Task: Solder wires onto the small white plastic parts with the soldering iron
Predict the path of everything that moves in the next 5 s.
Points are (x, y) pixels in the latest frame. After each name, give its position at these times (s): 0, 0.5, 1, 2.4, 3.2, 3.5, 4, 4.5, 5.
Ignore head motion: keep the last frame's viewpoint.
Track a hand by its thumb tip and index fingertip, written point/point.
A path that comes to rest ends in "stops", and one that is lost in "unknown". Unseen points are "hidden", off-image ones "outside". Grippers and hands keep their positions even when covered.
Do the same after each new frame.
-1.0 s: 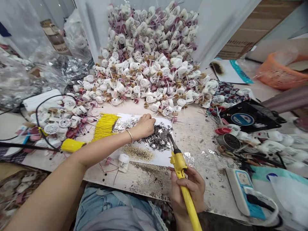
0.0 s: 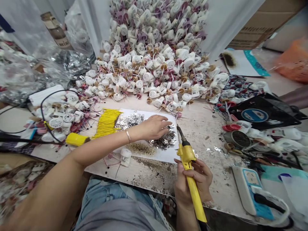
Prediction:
yellow soldering iron: (190, 172) (133, 159) (143, 165) (156, 189) (156, 181) (152, 162) (156, 167) (151, 159) (155, 162)
white plastic part with pink piece and wires: (126, 157) (125, 157) (127, 149) (134, 145) (134, 145) (134, 147) (136, 161) (135, 154) (134, 152)
left hand: (168, 131)/(170, 127) (105, 162)/(106, 166) (130, 158)/(132, 161) (128, 150)/(129, 154) (129, 150)/(127, 155) (131, 159)/(130, 146) (128, 145)/(129, 147) (134, 163)/(136, 147) (133, 151)/(136, 149)
right hand: (178, 163)/(181, 172) (129, 160)/(128, 161) (134, 162)/(138, 168) (156, 192)/(153, 181) (154, 183)/(164, 171) (144, 157)/(143, 158) (148, 163)/(149, 169) (144, 156)/(145, 159) (141, 160)/(149, 164)

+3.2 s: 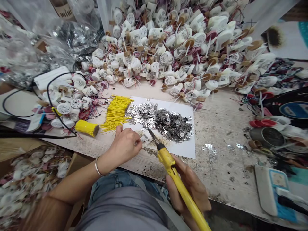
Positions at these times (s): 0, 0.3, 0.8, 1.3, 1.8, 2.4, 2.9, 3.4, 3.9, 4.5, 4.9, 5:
yellow soldering iron: (175, 176) (168, 156) (172, 161) (166, 152) (171, 156) (174, 154) (166, 155) (183, 174) (183, 194) (181, 193) (188, 197) (195, 190)
white plastic part with pink piece and wires: (146, 136) (146, 138) (147, 152) (148, 146) (148, 144) (152, 143) (152, 146) (152, 145) (154, 145) stops
left hand: (140, 141)/(138, 146) (143, 150)/(141, 136) (138, 135)/(140, 137) (146, 154)/(148, 138) (147, 144)/(149, 140) (148, 147)/(151, 139) (132, 151)/(132, 140) (135, 146)/(136, 148) (144, 147)/(145, 149) (146, 146)/(147, 148) (146, 146)/(147, 149) (147, 146)/(148, 142)
right hand: (169, 177)/(188, 169) (158, 149)/(158, 151) (161, 156)/(164, 162) (157, 148)/(160, 152) (155, 153)/(166, 157) (156, 152)/(166, 153) (157, 150)/(159, 154) (174, 172)/(182, 165) (186, 200)/(188, 191) (183, 203)/(183, 189) (187, 203)/(194, 193) (187, 190)/(206, 184)

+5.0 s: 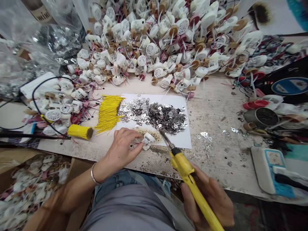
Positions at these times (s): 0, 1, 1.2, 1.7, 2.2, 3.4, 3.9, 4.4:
yellow soldering iron: (189, 180) (170, 165) (166, 163) (164, 163) (157, 158) (162, 138) (175, 160) (179, 173)
white plastic part with pink piece and wires: (148, 141) (140, 147) (140, 147) (140, 148) (140, 147) (144, 153) stops
left hand: (141, 142)/(141, 138) (134, 130)/(134, 131) (134, 129)/(134, 132) (134, 129)/(134, 133) (134, 130)/(134, 133) (114, 121)/(115, 122) (136, 129)/(138, 131) (145, 131)/(146, 134)
right hand: (183, 181)/(198, 172) (166, 164)/(166, 154) (164, 164)/(161, 153) (163, 164)/(158, 153) (150, 156)/(148, 156) (155, 135)/(152, 134) (170, 158)/(175, 149) (175, 171)/(176, 161)

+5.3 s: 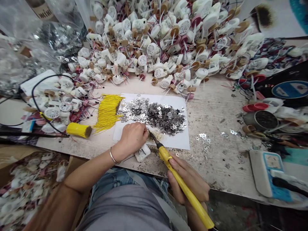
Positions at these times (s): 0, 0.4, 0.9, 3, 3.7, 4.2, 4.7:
yellow soldering iron: (175, 173) (181, 168) (164, 154) (172, 189) (171, 192) (168, 193) (165, 180)
white plastic part with pink piece and wires: (142, 153) (142, 153) (142, 153) (142, 140) (144, 142) stops
left hand: (144, 131)/(143, 134) (143, 132)/(143, 132) (148, 135)/(150, 134) (135, 147)/(137, 148) (137, 147)/(138, 151) stops
right hand: (172, 171)/(173, 161) (172, 164)/(185, 156) (151, 148)/(155, 154) (175, 196)/(170, 187) (176, 199)/(170, 191) (175, 198)/(167, 189) unknown

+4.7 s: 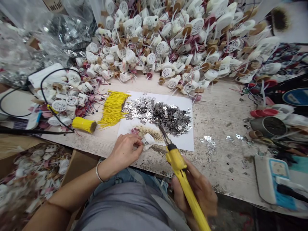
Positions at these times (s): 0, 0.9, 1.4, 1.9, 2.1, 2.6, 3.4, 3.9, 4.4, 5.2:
yellow soldering iron: (170, 178) (166, 157) (174, 192) (184, 183) (172, 168) (164, 158) (164, 150) (164, 149) (175, 156) (171, 154)
white plastic part with pink piece and wires: (148, 141) (149, 143) (149, 142) (149, 143) (149, 143) (143, 150) hidden hidden hidden hidden
white plastic part with brown piece and wires: hidden hidden hidden hidden hidden hidden hidden hidden (150, 51) (144, 140)
left hand: (141, 145)/(143, 149) (142, 147)/(145, 149) (141, 147)/(145, 151) (140, 148)/(144, 152) (141, 147)/(145, 151) (144, 158)/(145, 140) (132, 128)/(131, 126) (149, 63)/(155, 52) (156, 53)/(153, 44) (139, 131)/(140, 129)

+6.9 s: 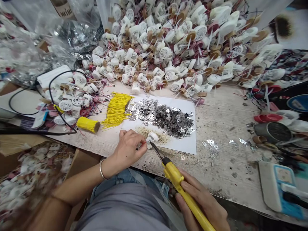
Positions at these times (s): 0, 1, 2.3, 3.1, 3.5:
yellow soldering iron: (182, 186) hidden (177, 165) (178, 171) (172, 164)
white plastic part with brown piece and wires: (152, 139) (152, 139) (148, 149) stops
left hand: (145, 143)/(144, 145) (147, 145)/(146, 138) (147, 135)/(145, 138) (144, 133)/(143, 137) (144, 132)/(143, 136)

